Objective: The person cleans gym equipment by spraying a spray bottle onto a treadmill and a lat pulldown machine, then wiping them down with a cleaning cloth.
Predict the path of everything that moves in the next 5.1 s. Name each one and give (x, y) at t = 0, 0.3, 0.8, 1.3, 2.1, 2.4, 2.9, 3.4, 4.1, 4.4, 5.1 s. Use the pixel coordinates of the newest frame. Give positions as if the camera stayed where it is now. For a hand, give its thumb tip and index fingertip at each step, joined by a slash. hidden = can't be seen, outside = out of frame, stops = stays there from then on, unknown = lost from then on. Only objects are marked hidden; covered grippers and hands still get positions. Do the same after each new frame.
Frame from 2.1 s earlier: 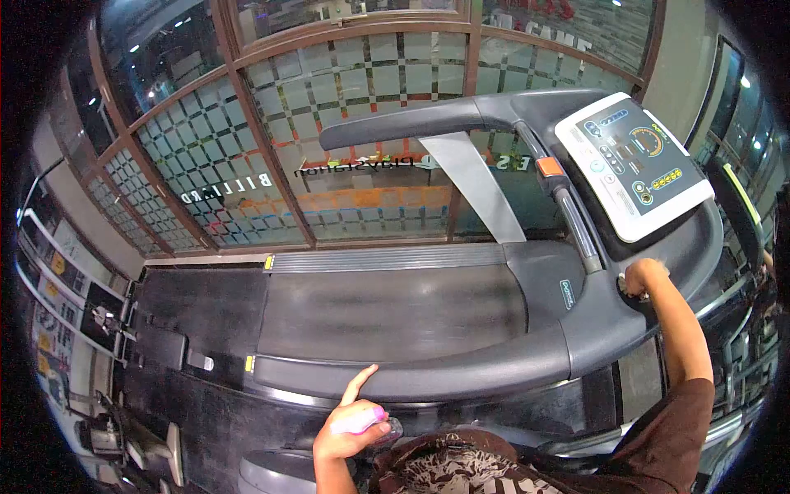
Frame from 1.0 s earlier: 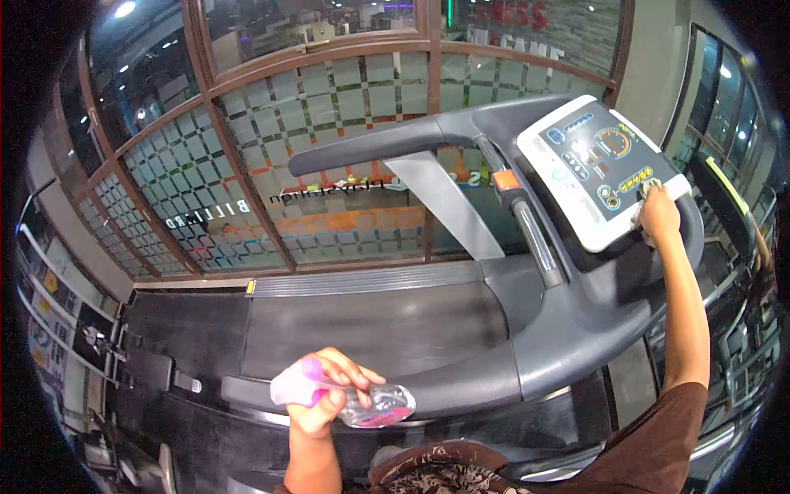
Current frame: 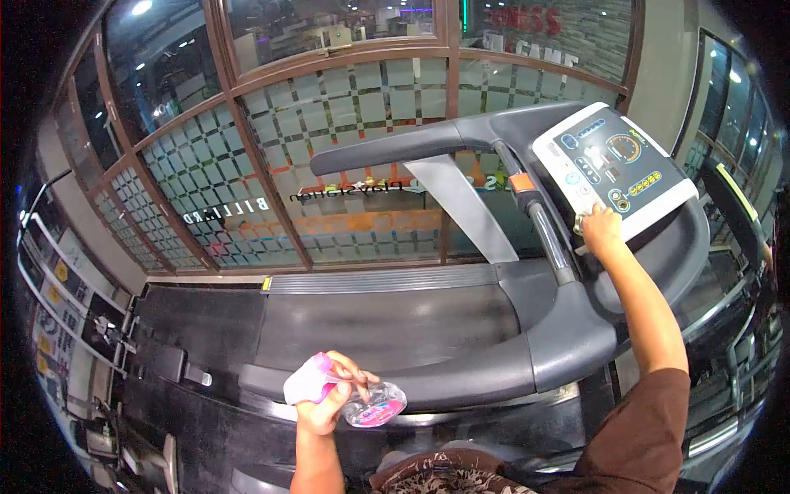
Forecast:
clear spray bottle with pink nozzle: (346, 393) (348, 388) (368, 389) (369, 395) (353, 394) (339, 400) (318, 412) (237, 430) (177, 451) (170, 461) (148, 394)
beige cleaning cloth: (584, 226) (631, 237) (668, 216) (598, 267) (612, 253) (576, 245) (571, 207) (595, 277) (245, 395) (211, 418) (161, 382)
left hand: (345, 383)/(344, 375) (346, 378)/(348, 368) (367, 380)/(368, 370) (370, 388)/(369, 378) (355, 386)/(356, 379) (343, 392)/(344, 385) (324, 405)/(324, 396) (242, 424)/(245, 416) (178, 445)/(177, 440) (173, 454)/(168, 451) (153, 388)/(152, 386)
right hand: (590, 228)/(593, 223) (642, 236)/(638, 219) (674, 209)/(679, 190) (605, 262)/(604, 250) (614, 244)/(618, 230) (582, 242)/(578, 226) (577, 209)/(579, 204) (595, 267)/(604, 255) (244, 399)/(242, 371) (208, 420)/(205, 403) (159, 384)/(159, 372)

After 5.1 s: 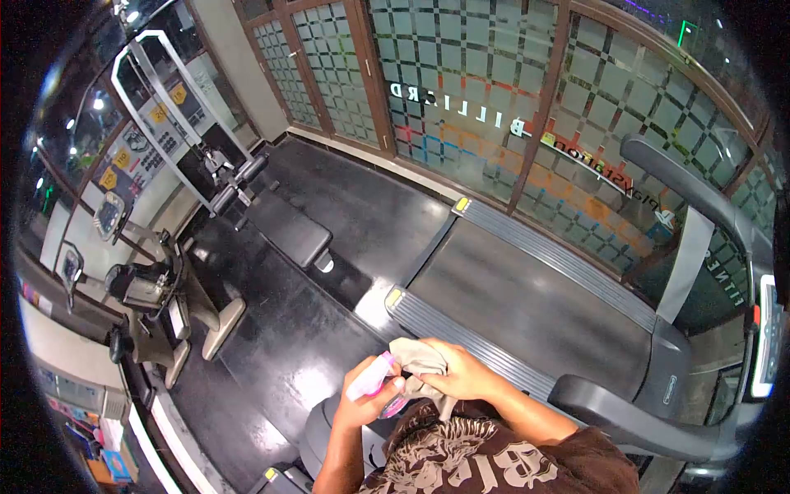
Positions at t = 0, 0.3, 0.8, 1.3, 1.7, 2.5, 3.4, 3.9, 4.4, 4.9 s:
clear spray bottle with pink nozzle: (379, 384) (363, 329) (311, 237) (333, 200) (362, 171) (415, 109) (470, 182) (467, 206) (469, 210) (471, 215)
beige cleaning cloth: (423, 369) (420, 317) (385, 248) (417, 224) (436, 189) (465, 143) (518, 226) (510, 221) (519, 225) (491, 223)
left hand: (402, 380)/(395, 372) (382, 327)/(378, 318) (326, 239)/(325, 233) (347, 202)/(346, 197) (374, 173)/(375, 169) (422, 112)/(422, 111) (476, 185)/(476, 185) (473, 208)/(471, 206) (475, 213)/(473, 209) (475, 219)/(476, 214)
right hand: (419, 375)/(417, 347) (419, 307)/(433, 288) (380, 253)/(397, 233) (421, 226)/(425, 211) (434, 186)/(441, 185) (463, 144)/(473, 141) (518, 228)/(525, 222) (513, 227)/(515, 218) (521, 229)/(525, 221) (489, 228)/(495, 222)

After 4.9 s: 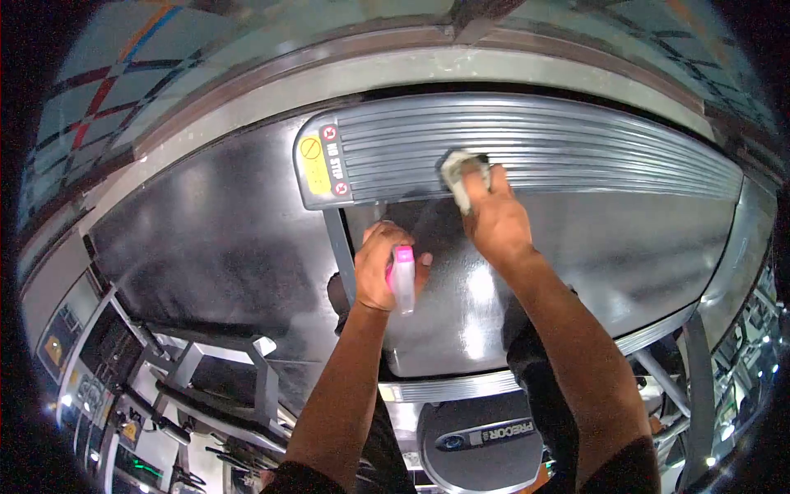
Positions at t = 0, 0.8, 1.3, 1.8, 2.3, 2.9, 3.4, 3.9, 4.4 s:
beige cleaning cloth: (464, 175) (604, 136) (494, 167) (448, 123) (491, 83) (467, 85) (570, 103) (457, 97) (363, 149)
left hand: (419, 250)/(409, 242) (418, 256)/(405, 244) (425, 257)/(408, 245) (425, 256)/(405, 245) (426, 261)/(406, 243) stops
right hand: (475, 209)/(477, 163) (597, 154)/(612, 131) (511, 193)/(515, 158) (449, 152)/(455, 116) (492, 103)/(507, 90) (466, 111)/(483, 87) (557, 113)/(574, 103) (453, 123)/(467, 95) (396, 166)/(391, 136)

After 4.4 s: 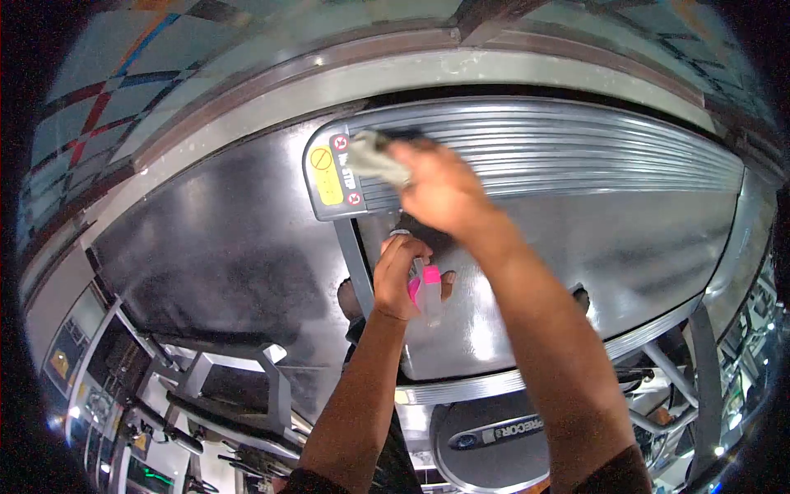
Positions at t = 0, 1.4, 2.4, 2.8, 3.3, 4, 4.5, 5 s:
clear spray bottle with pink nozzle: (422, 282) (424, 285) (425, 282) (430, 283) (425, 283) (432, 280) (443, 276) (439, 277)
beige cleaning cloth: (377, 159) (573, 111) (390, 192) (507, 165) (630, 163) (654, 177) (606, 165) (534, 196)
left hand: (447, 274)/(427, 256) (448, 274)/(426, 256) (448, 273)/(428, 254) (449, 274)/(431, 254) (444, 269)/(429, 256) (454, 272)/(438, 256) (459, 263)/(445, 249) (460, 266)/(444, 252)
right hand: (411, 176)/(405, 145) (557, 120)/(568, 106) (428, 211)/(392, 175) (503, 201)/(514, 171) (616, 170)/(627, 160) (646, 180)/(650, 171) (606, 197)/(612, 176) (544, 231)/(546, 202)

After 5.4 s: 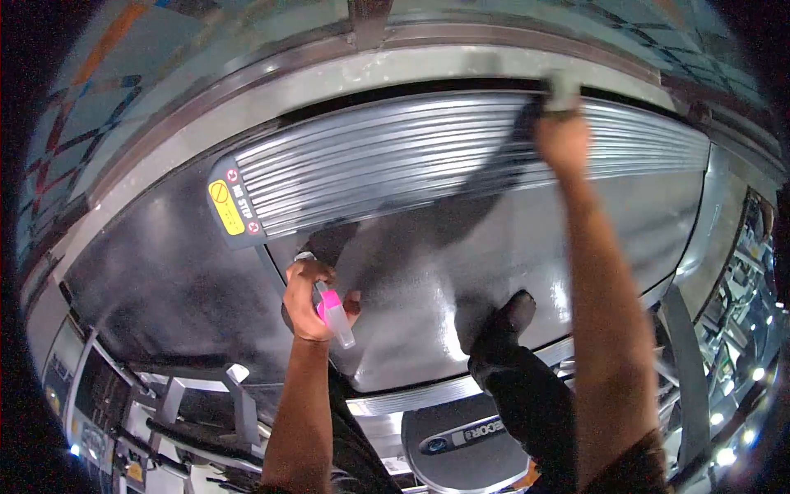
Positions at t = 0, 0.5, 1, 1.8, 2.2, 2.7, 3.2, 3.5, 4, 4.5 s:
clear spray bottle with pink nozzle: (330, 306) (330, 301) (328, 301) (317, 309) (245, 382) (219, 410) (219, 409) (216, 407) (200, 394) (176, 407)
beige cleaning cloth: (562, 94) (611, 118) (545, 134) (543, 152) (291, 232) (293, 315) (218, 257) (310, 346) (225, 271) (342, 381)
left hand: (352, 290)/(326, 279) (353, 288)/(328, 275) (354, 284)/(329, 277) (339, 291)/(314, 283) (263, 371)/(251, 362) (228, 400)/(219, 397) (226, 401)/(221, 399) (224, 399)/(218, 398) (209, 387)/(203, 385) (185, 402)/(181, 397)
right hand: (545, 113)/(557, 94) (604, 137)/(607, 116) (557, 173)/(561, 146) (540, 175)/(545, 152) (319, 263)/(293, 225) (293, 336)/(291, 322) (223, 270)/(218, 254) (310, 365)/(307, 352) (234, 286)/(225, 267) (332, 393)/(331, 380)

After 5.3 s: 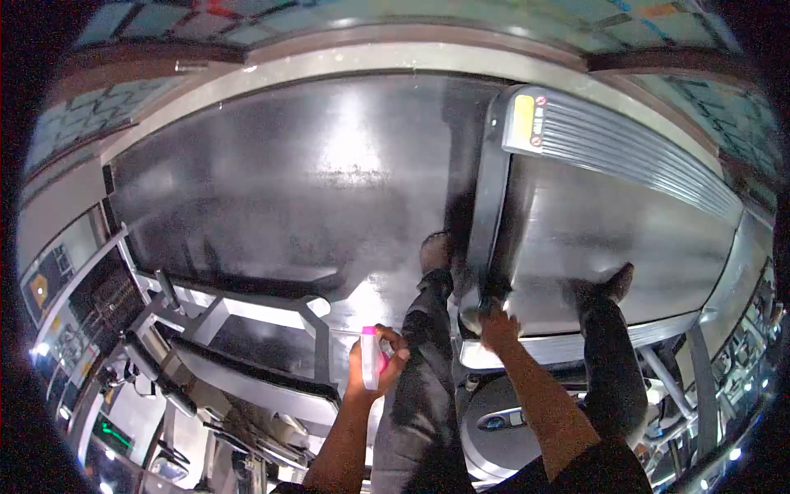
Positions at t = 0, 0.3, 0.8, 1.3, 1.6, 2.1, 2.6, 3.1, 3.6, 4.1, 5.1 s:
clear spray bottle with pink nozzle: (375, 356) (389, 399) outside hidden hidden hidden hidden hidden hidden hidden hidden
beige cleaning cloth: (489, 312) (520, 357) outside hidden hidden hidden hidden hidden hidden hidden hidden
left hand: (405, 349)/(396, 343) (427, 399)/(414, 388) outside unknown
right hand: (483, 327)/(481, 316) (505, 377)/(523, 351) outside unknown

